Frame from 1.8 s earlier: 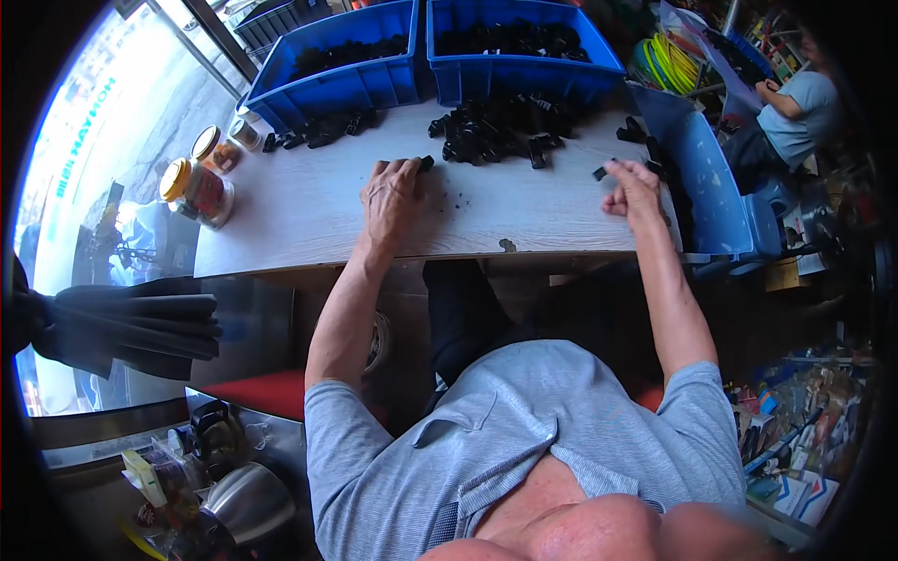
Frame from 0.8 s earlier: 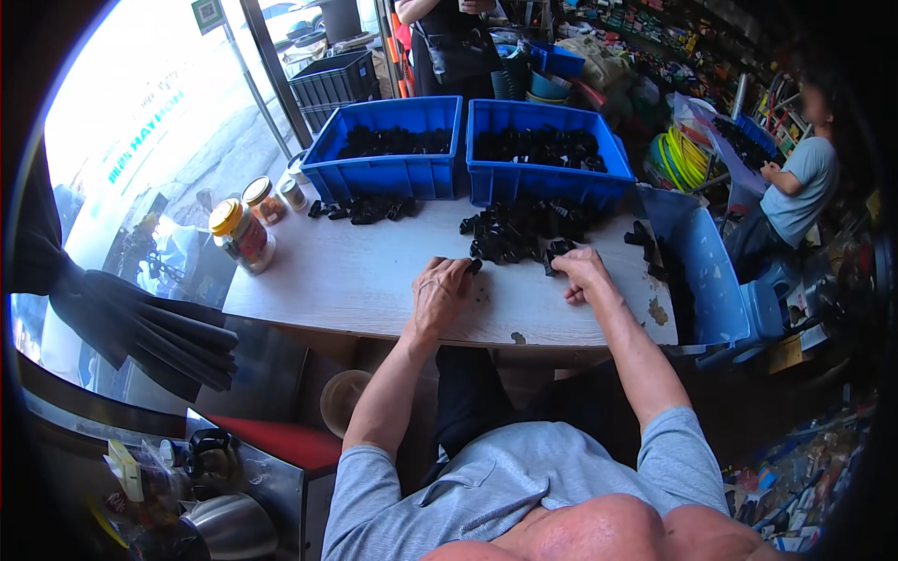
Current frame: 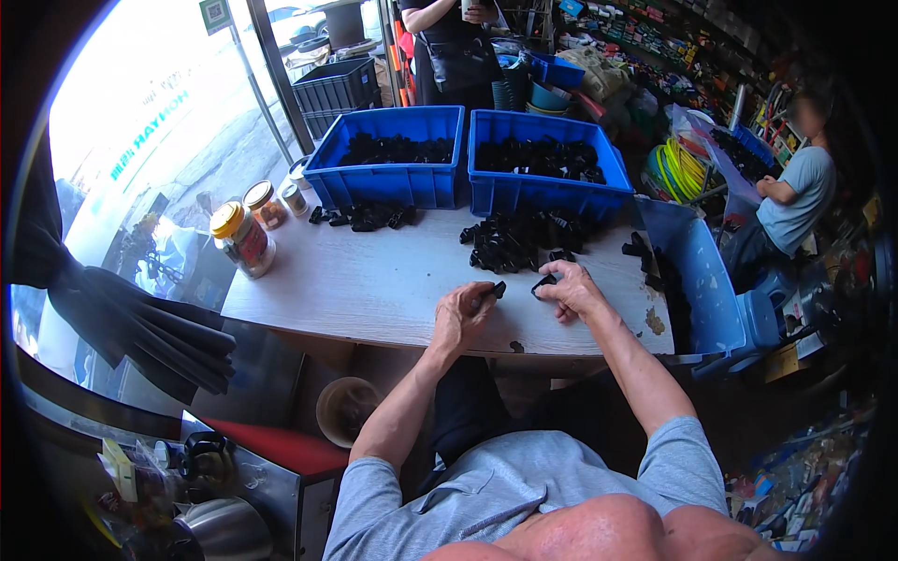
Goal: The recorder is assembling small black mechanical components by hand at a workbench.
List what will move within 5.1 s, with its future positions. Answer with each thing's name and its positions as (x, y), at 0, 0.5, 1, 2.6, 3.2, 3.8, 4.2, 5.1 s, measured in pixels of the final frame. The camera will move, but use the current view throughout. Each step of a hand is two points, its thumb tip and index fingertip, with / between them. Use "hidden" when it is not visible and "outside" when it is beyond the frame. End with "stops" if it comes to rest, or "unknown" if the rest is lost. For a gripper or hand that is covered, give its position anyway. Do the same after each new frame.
small black plastic insert: (497, 290) (504, 279) (545, 284) hidden hidden hidden hidden hidden
black rectangular plastic housing: (543, 285) (538, 280) (553, 284) (547, 279) (645, 257) hidden hidden hidden
black rectangular plastic housing: (561, 255) (561, 255) (561, 255) (561, 255) (561, 255) (561, 254) (542, 285) (535, 284)
left hand: (489, 298)/(489, 284) (500, 286)/(501, 271) (536, 289)/(546, 278) (416, 222)/(413, 210) (427, 268)/(431, 252) (435, 269)/(433, 252) (527, 305)/(532, 283) (436, 274)/(439, 255)
right hand: (539, 292)/(542, 273) (543, 291)/(545, 276) (550, 297)/(544, 283) (547, 291)/(554, 282) (640, 253)/(648, 250) (558, 263)/(563, 249) (546, 286)/(551, 294) (537, 294)/(543, 281)

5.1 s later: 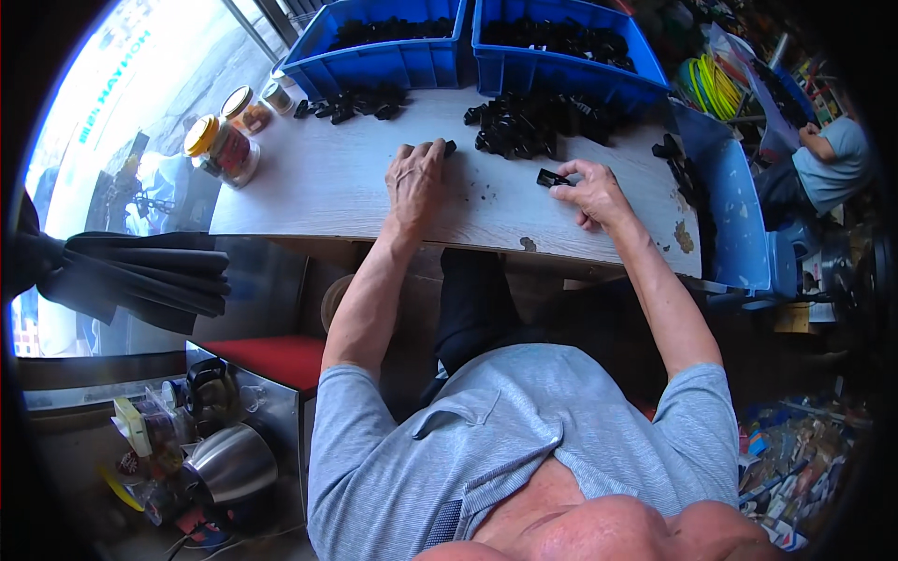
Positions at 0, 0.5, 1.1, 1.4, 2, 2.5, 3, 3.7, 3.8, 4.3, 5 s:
black rectangular plastic housing: (551, 178) (565, 187) (560, 182) (633, 153) hidden hidden hidden hidden hidden hidden hidden
small black plastic insert: hidden hidden hidden hidden hidden (469, 148) (523, 160) hidden hidden hidden hidden
black rectangular plastic housing: hidden hidden hidden hidden (554, 154) (554, 153) (547, 169) (564, 178) (564, 179) (559, 178) (582, 170)
left hand: (438, 163)/(441, 142) (542, 191)/(556, 177) (472, 141)/(474, 115) (392, 123)/(392, 106) (452, 158)/(453, 152) (457, 161)/(461, 146) (512, 169)/(517, 150) (540, 185)/(559, 170) (539, 189)/(557, 173) (535, 193)/(549, 175) (408, 111)/(404, 100)
right hand: (554, 190)/(560, 175) (558, 196)/(553, 182) (563, 194)/(567, 183) (631, 159)/(636, 159) (559, 148)/(565, 155) (552, 160)/(558, 164) (550, 181)/(555, 167) (559, 188)/(551, 172) (559, 191)/(550, 174) (552, 190)/(549, 174) (582, 177)/(589, 171)

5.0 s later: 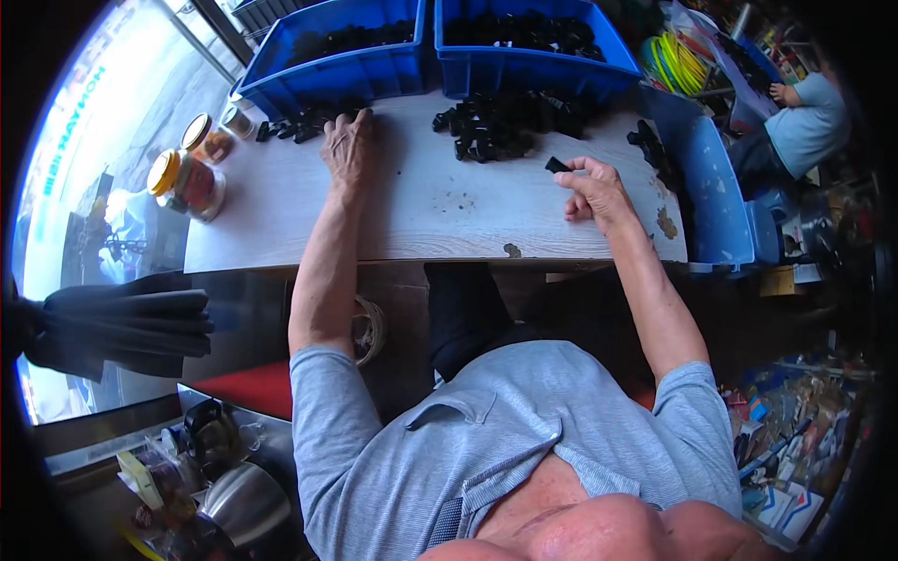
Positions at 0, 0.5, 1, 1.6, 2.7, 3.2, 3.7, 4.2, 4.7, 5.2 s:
small black plastic insert: hidden (400, 137) (432, 138) (520, 153) hidden hidden hidden hidden hidden hidden
black rectangular plastic housing: hidden hidden (569, 133) (535, 160) (513, 184) (511, 182) (510, 184) (507, 175) (594, 146) hidden
small black plastic insert: hidden hidden hidden hidden hidden hidden (269, 133) (284, 145) (324, 173) (452, 171)
left hand: (373, 123)/(368, 112) (396, 164)/(402, 145) (423, 153)/(423, 143) (522, 160)/(521, 148) (491, 196)/(507, 178) (457, 171)/(457, 144) (274, 142)/(275, 132) (294, 147)/(290, 149) (325, 180)/(321, 168) (436, 188)/(442, 167)
right hand: (559, 174)/(565, 166) (618, 142)/(624, 137) (567, 134)/(576, 134) (532, 169)/(535, 173) (519, 194)/(513, 175) (514, 194)/(516, 178) (511, 197)/(518, 183) (509, 188)/(517, 179) (597, 153)/(602, 152) (597, 123)/(604, 112)

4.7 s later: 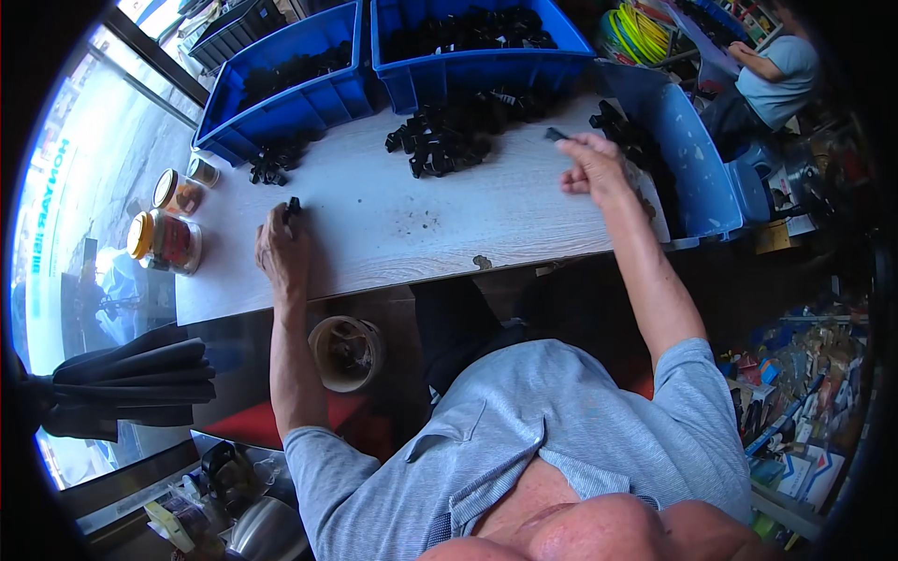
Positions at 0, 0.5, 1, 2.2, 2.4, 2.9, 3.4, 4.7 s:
small black plastic insert: (292, 209) (414, 187) (417, 188) (518, 171) (512, 172) hidden hidden hidden
black rectangular plastic housing: hidden hidden (532, 118) (533, 174) (525, 173) (516, 186) (511, 190) hidden
bunch of black plastic components: (610, 122) (610, 122) (610, 122) (610, 122) (610, 122) (610, 122) (610, 122) (628, 111)
left hand: (294, 216)/(288, 205) (401, 207)/(403, 185) (409, 202)/(411, 183) (510, 186)/(516, 166) (501, 184)/(508, 166) (499, 195)/(510, 179) (490, 214)/(506, 184) (485, 208)/(490, 190)
right hand: (560, 143)/(566, 140) (556, 111)/(563, 98) (528, 120)/(534, 117) (524, 186)/(525, 187) (520, 184)/(522, 178) (525, 195)/(516, 179) (513, 203)/(509, 185) (605, 128)/(613, 122)

